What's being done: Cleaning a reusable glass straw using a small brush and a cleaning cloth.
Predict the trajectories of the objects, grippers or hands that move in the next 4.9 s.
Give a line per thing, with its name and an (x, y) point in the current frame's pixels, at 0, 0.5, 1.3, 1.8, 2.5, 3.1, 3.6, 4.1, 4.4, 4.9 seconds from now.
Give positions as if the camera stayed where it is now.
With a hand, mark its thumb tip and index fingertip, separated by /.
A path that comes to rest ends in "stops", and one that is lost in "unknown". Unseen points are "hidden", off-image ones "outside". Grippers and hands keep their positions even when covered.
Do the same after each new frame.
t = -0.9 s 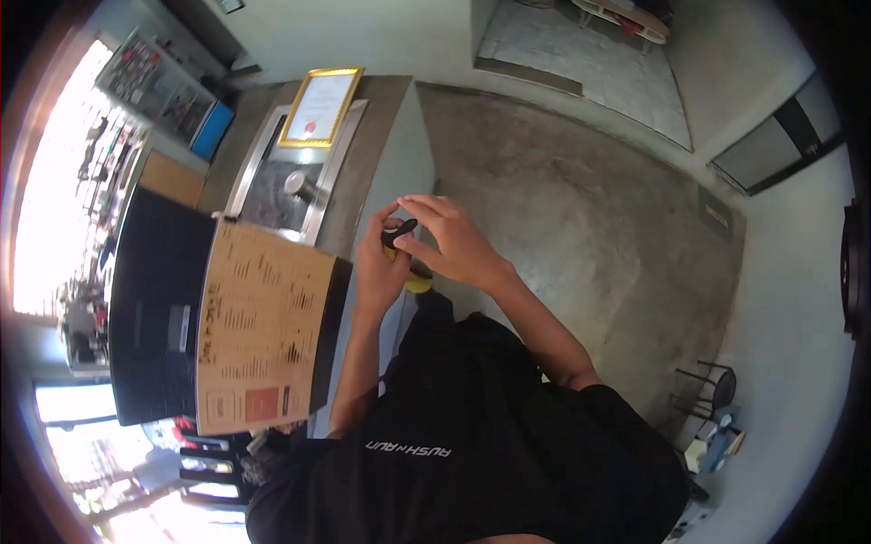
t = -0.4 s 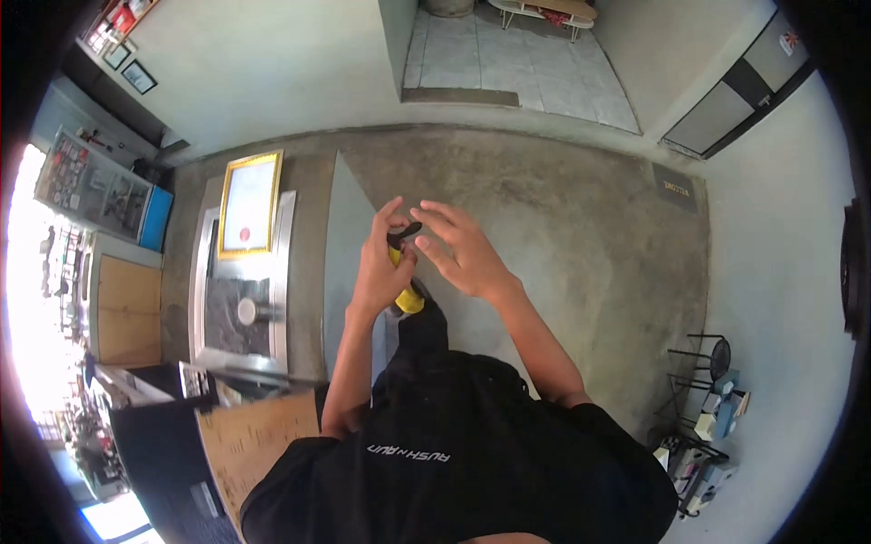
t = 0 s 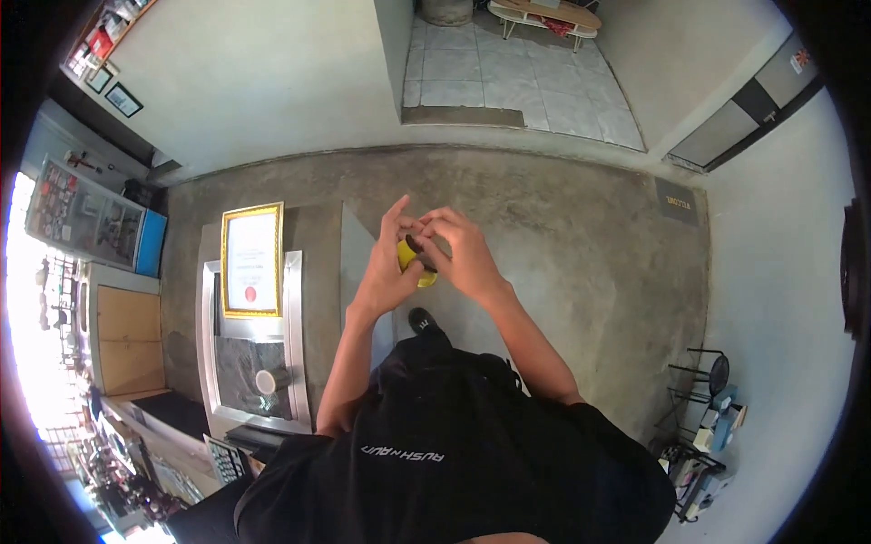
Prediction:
yellow and grey cleaning cloth: (414, 257) (423, 199) (486, 94) (449, 79) (299, 82) (266, 94) (243, 93) (197, 125) (170, 143) (164, 169)
left hand: (415, 261)/(408, 199) (431, 199)/(427, 177) (464, 117)/(458, 109) (423, 106)/(418, 96) (287, 110)/(275, 99) (248, 114)/(250, 117) (241, 95)/(238, 102) (209, 118)/(196, 124) (183, 142)/(169, 145) (160, 166)/(155, 166)
right hand: (425, 238)/(424, 228) (454, 153)/(445, 183) (509, 52)/(507, 67) (460, 39)/(460, 45) (312, 61)/(303, 60) (268, 71)/(263, 72) (245, 85)/(241, 89) (201, 115)/(196, 123) (174, 136)/(168, 144) (171, 163)/(165, 167)

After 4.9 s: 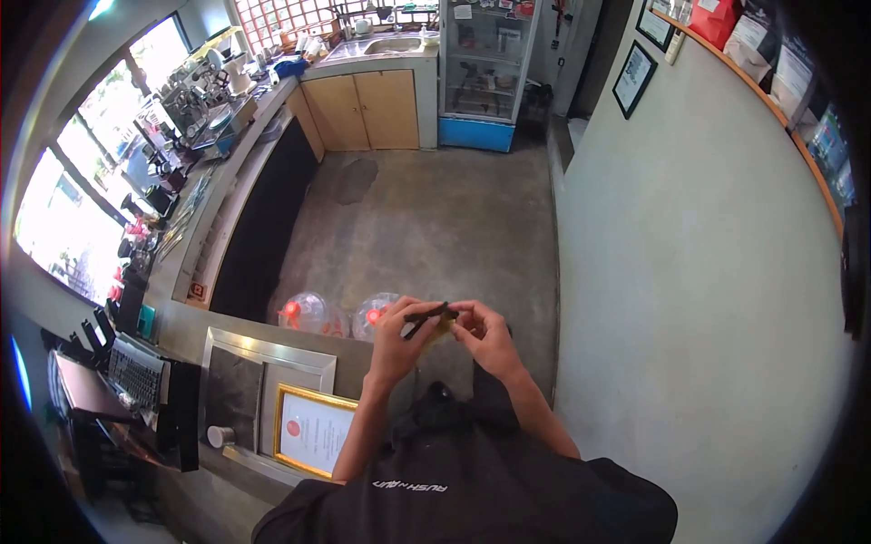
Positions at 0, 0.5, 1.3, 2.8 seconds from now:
yellow and grey cleaning cloth: (434, 321) (414, 313) (475, 218) (428, 123)
left hand: (436, 319)/(438, 303) (406, 292)/(407, 273) (448, 207)/(446, 195) (414, 120)/(415, 110)
right hand: (452, 326)/(451, 306) (447, 303)/(451, 297) (506, 204)/(508, 202) (427, 117)/(426, 113)

